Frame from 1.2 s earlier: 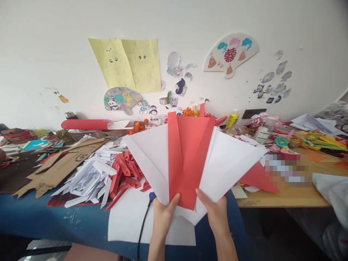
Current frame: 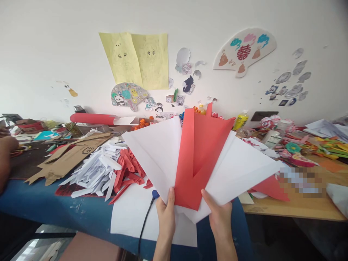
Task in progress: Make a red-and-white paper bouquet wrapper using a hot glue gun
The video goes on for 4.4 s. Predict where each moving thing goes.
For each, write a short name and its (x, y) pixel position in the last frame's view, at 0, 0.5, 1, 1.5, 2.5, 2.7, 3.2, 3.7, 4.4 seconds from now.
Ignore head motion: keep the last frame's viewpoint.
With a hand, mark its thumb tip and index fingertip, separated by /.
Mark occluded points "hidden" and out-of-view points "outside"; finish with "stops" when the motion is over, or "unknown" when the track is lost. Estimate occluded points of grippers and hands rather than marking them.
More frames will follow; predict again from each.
folded red paper sheet: (199, 157) (195, 159) (194, 160) (190, 159) (198, 160) (197, 160) (195, 160) (197, 160) (198, 159)
folded white paper sheet: (235, 171) (234, 170) (234, 171) (233, 167) (241, 169) (239, 169) (236, 169) (243, 170) (239, 171)
left hand: (172, 187)/(176, 183) (176, 187)/(177, 185) (176, 188)/(177, 185) (177, 188)/(176, 184) (178, 190)/(179, 187) (178, 190)/(179, 188) (177, 189)/(178, 187) (178, 190)/(179, 188) (181, 192)/(181, 190)

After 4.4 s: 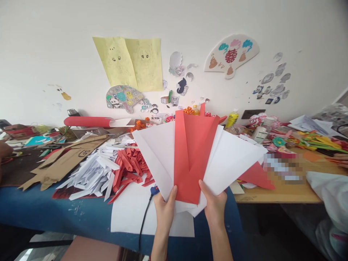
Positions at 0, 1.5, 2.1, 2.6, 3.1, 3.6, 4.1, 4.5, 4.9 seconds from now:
folded red paper sheet: (192, 155) (193, 157) (192, 156) (189, 149) (183, 136) (182, 128) (185, 126) (186, 131) (188, 136)
folded white paper sheet: (159, 154) (157, 156) (156, 156) (157, 148) (153, 135) (152, 130) (157, 127) (154, 131) (154, 137)
folded white paper sheet: (228, 163) (230, 164) (227, 161) (218, 149) (206, 133) (202, 123) (206, 123) (211, 127) (209, 134)
left hand: (177, 186)/(177, 185) (176, 186)/(177, 185) (175, 184)/(175, 182) (173, 173)/(174, 175) (169, 159)/(169, 163) (168, 151)/(169, 160) (170, 149)/(168, 163) (171, 154)/(172, 162) (170, 160)/(171, 170)
right hand: (200, 180)/(204, 175) (200, 183)/(204, 175) (199, 180)/(202, 173) (196, 168)/(201, 163) (189, 153)/(192, 153) (182, 150)/(186, 145) (181, 151)/(187, 144) (184, 157)/(189, 148) (184, 161)/(192, 152)

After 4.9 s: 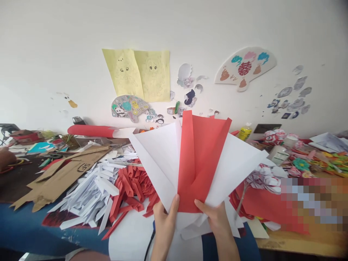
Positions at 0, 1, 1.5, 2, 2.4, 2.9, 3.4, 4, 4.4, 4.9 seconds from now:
folded red paper sheet: (200, 162) (234, 160) (239, 162) (244, 164) (200, 175) (194, 180) (194, 177) (218, 170) (213, 166) (202, 172)
folded white paper sheet: (160, 159) (194, 166) (199, 168) (203, 169) (178, 182) (181, 185) stops
folded white paper sheet: (230, 169) (278, 186) (278, 189) (277, 192) (227, 178) (212, 177) stops
blue hot glue gun: (175, 207) (175, 207) (175, 207) (164, 211) (155, 209) (160, 200) (166, 195) (172, 198) (168, 202) (170, 197)
left hand: (179, 194)/(179, 206) (170, 208)/(172, 202) (172, 217)/(167, 203) (150, 232)/(153, 211) (139, 238)/(144, 216) (146, 233)/(150, 211) (151, 233)/(155, 213) (156, 235)/(162, 219) (153, 237)/(156, 219) (155, 233)/(160, 216)
right hand: (197, 197)/(203, 179) (219, 209)/(234, 194) unknown

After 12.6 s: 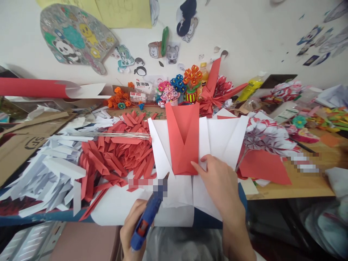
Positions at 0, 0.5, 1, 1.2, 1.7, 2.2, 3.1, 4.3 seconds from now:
folded red paper sheet: (184, 138) (183, 137) (251, 118) (230, 122) (202, 138) (198, 132) (202, 132) (208, 157)
blue hot glue gun: (150, 214) (149, 215) (154, 211) (158, 210) (169, 211) (170, 211) (169, 207) (162, 181)
left hand: (148, 220)/(150, 221) (147, 223)/(150, 223) (145, 226)/(156, 207) (146, 227)/(153, 206) (155, 225)/(162, 208) (158, 218)/(165, 220) (158, 214)/(166, 209) (160, 197)/(149, 178)
right hand: (195, 162)/(202, 163) (193, 159)/(198, 168) (241, 154)/(243, 156) (227, 157)/(228, 158) (208, 157)/(207, 157) (204, 155)/(203, 155) (212, 153)/(210, 151) (212, 190)/(215, 188)

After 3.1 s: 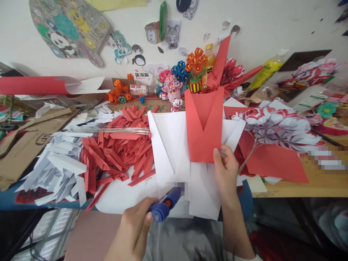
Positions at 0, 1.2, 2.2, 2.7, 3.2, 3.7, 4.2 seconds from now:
folded red paper sheet: (204, 125) (209, 153) (204, 154) (203, 154) (202, 155) stops
blue hot glue gun: (166, 204) (161, 177) stops
left hand: (153, 212)/(163, 206) (159, 193)/(148, 174) stops
right hand: (214, 149)/(213, 147) (213, 188)/(216, 186) (206, 187)/(209, 187) (203, 190)/(213, 181) (192, 196)/(192, 181) (189, 196)/(190, 176) (190, 184)/(177, 169)

